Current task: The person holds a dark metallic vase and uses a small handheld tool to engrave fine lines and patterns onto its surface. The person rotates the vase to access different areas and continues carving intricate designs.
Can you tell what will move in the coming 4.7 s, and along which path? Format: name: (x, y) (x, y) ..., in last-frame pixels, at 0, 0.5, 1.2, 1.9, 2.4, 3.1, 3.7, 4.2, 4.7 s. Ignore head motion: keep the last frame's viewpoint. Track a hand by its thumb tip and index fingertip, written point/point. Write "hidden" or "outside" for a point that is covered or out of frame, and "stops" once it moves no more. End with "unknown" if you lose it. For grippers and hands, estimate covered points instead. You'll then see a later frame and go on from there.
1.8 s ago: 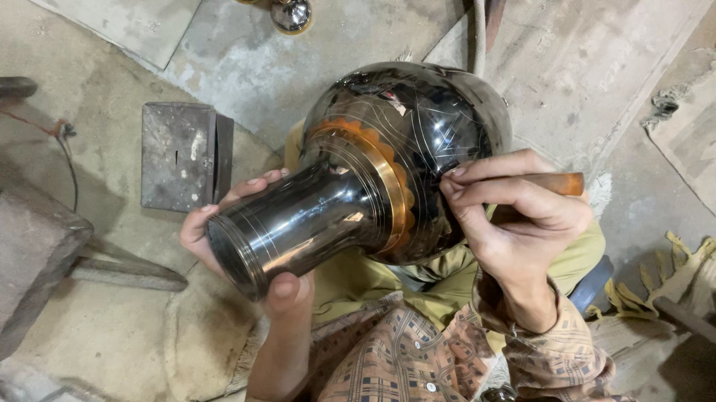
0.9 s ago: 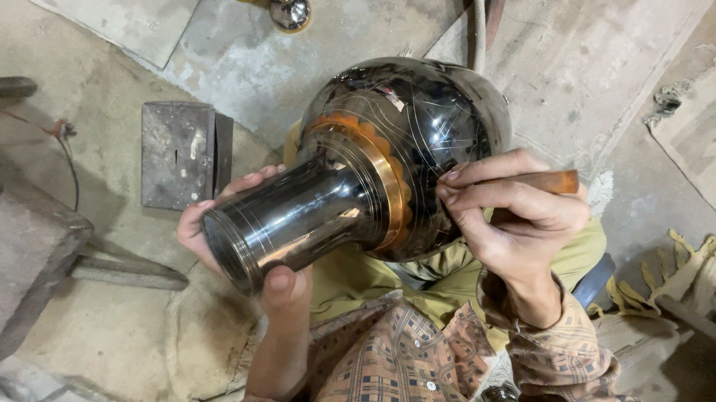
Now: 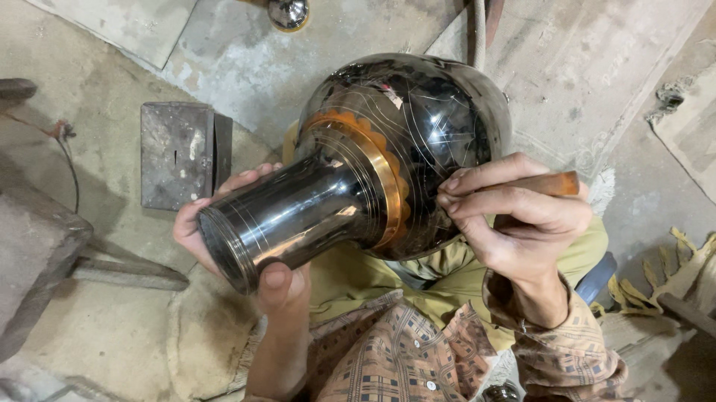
dark metallic vase with orange band: (369, 169) (370, 169) (370, 180) (364, 182) (371, 177) stops
orange-handled engraving tool: (530, 186) (533, 192) (533, 197) (527, 161) (534, 160) (534, 174) (529, 185) (526, 191) (527, 191)
left hand: (276, 265)/(204, 204) (274, 266)/(199, 201) (308, 275)/(193, 208) (268, 271)/(160, 212) (278, 282)/(179, 217) (272, 281)/(177, 219) (267, 273)/(178, 215) stops
right hand: (455, 198)/(459, 205) (456, 204)/(461, 209) (459, 213)/(467, 223) (456, 178)/(454, 189) (453, 163)/(457, 174) (456, 179)/(458, 184) (452, 187)/(454, 195) (447, 193)/(454, 204) (450, 201)/(456, 208)

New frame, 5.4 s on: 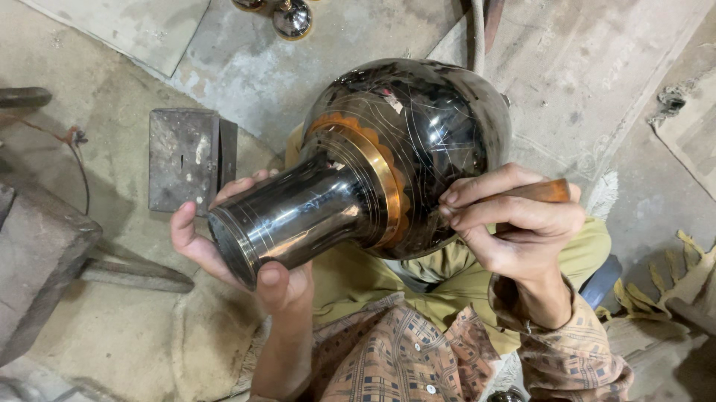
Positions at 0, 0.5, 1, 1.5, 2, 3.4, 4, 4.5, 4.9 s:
orange-handled engraving tool: (524, 195) (523, 198) (526, 194) (540, 188) (524, 158) (528, 164) (523, 173) stops
left hand: (270, 262)/(187, 208) (270, 265)/(185, 208) (283, 313)/(191, 206) (253, 287)/(198, 212) (268, 271)/(173, 221) (262, 267)/(182, 222) (259, 263)/(183, 220) (254, 257)/(175, 212) (255, 254)/(185, 213)
right hand: (459, 210)/(459, 215) (460, 213)/(463, 222) (474, 206)/(492, 213) (466, 196)/(477, 206) (449, 164)/(453, 171) (450, 165)/(457, 178) (452, 183)/(454, 188) stops

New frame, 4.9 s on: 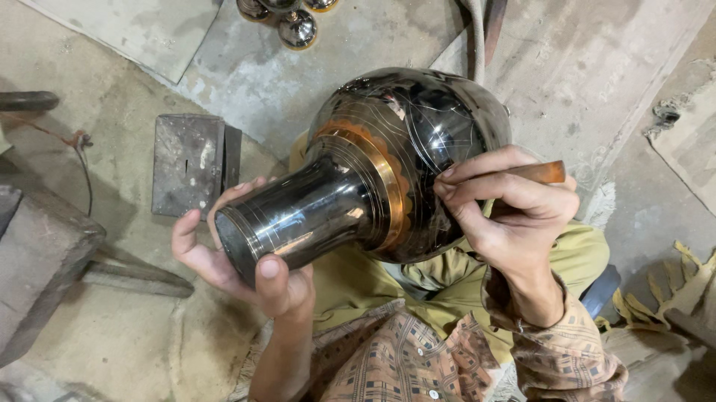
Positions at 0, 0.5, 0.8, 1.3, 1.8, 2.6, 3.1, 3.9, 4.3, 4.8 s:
orange-handled engraving tool: (519, 174) (522, 177) (524, 178) (524, 182) (524, 186) (536, 183) (521, 154) (523, 155) (523, 165) (522, 171)
left hand: (261, 251)/(192, 210) (261, 251)/(191, 208) (263, 252)/(190, 208) (260, 249)/(191, 208) (257, 250)/(189, 205) (295, 259)/(222, 195) (286, 265)/(206, 217) (280, 259)/(204, 220) (279, 256)/(204, 219) (277, 254)/(198, 217)
right hand: (452, 183)/(452, 191) (451, 191)/(456, 198) (456, 194)/(459, 202) (459, 201)/(459, 206) (463, 211)/(463, 214) (464, 192)/(477, 205) (451, 167)/(456, 178) (451, 169)/(456, 171) (451, 175)/(456, 179) (451, 180)/(452, 189)

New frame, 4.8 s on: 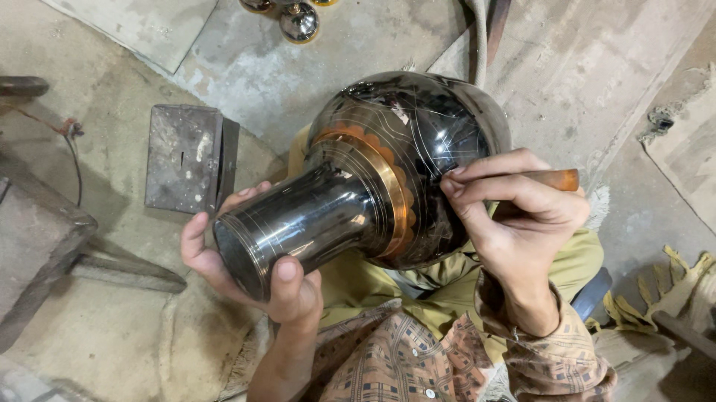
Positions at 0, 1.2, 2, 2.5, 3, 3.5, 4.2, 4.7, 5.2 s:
orange-handled engraving tool: (530, 180) (531, 183) (533, 194) (535, 193) (532, 198) (546, 187) (531, 159) (531, 162) (529, 165)
left hand: (279, 256)/(198, 214) (282, 246)/(206, 209) (279, 246)/(201, 207) (277, 244)/(203, 205) (283, 255)/(202, 209) (300, 270)/(232, 198) (283, 274)/(218, 202) (281, 271)/(217, 203) (271, 259)/(217, 201)
right hand: (457, 185)/(459, 195) (458, 193)/(462, 199) (463, 209)/(466, 214) (472, 215)/(469, 218) (471, 218)/(468, 224) (472, 200)/(485, 211) (458, 165)/(461, 175) (456, 165)/(460, 176) (455, 170)/(458, 178)

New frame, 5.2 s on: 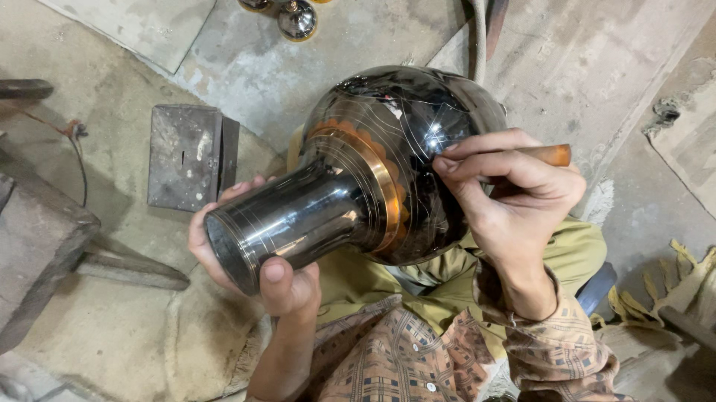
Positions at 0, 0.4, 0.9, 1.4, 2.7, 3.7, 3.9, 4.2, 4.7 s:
orange-handled engraving tool: (522, 156) (521, 165) (521, 167) (523, 169) (523, 171) (531, 168) (532, 166) stops
left hand: (266, 257)/(211, 201) (266, 254)/(212, 199) (269, 250)/(214, 198) (267, 250)/(216, 197) (264, 245)/(215, 195) (301, 260)/(231, 190) (290, 245)/(222, 193) (290, 249)/(225, 195) (293, 252)/(230, 196)
right hand: (449, 163)/(452, 172) (451, 173)/(451, 178) (454, 178)/(453, 183) (454, 179)/(452, 186) (454, 190)/(456, 196) (456, 185)/(470, 200) (459, 179)/(472, 189) (458, 170)/(464, 179) (454, 163)/(459, 174)

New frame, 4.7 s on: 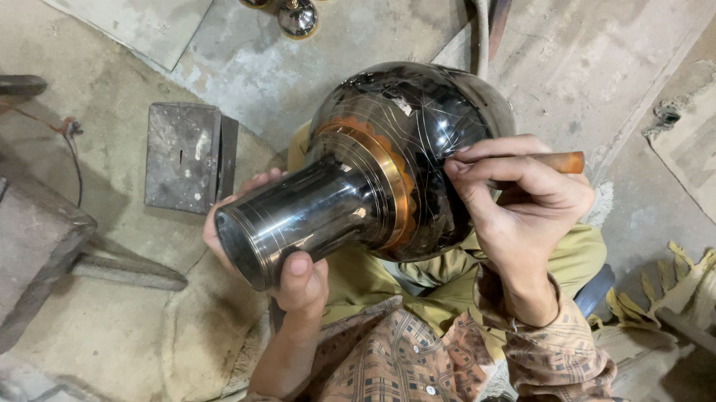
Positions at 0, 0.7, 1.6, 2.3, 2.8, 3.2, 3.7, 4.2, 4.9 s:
orange-handled engraving tool: (535, 163) (534, 174) (527, 184) (523, 182) (523, 185) (524, 187) (524, 194) (524, 203) (553, 202)
left hand: (294, 251)/(230, 194) (291, 246)/(225, 193) (289, 241)/(226, 191) (288, 239)/(225, 190) (286, 238)/(221, 189) (287, 238)/(222, 187) (287, 238)/(221, 189) (285, 238)/(220, 187) (293, 268)/(228, 189)
right hand: (457, 163)/(462, 174) (460, 180)/(463, 186) (454, 190)/(459, 198) (453, 194)/(456, 202) (454, 199)/(457, 205) (456, 203)/(458, 208) (460, 210)/(460, 216) (461, 218)/(461, 225) (524, 210)/(533, 193)

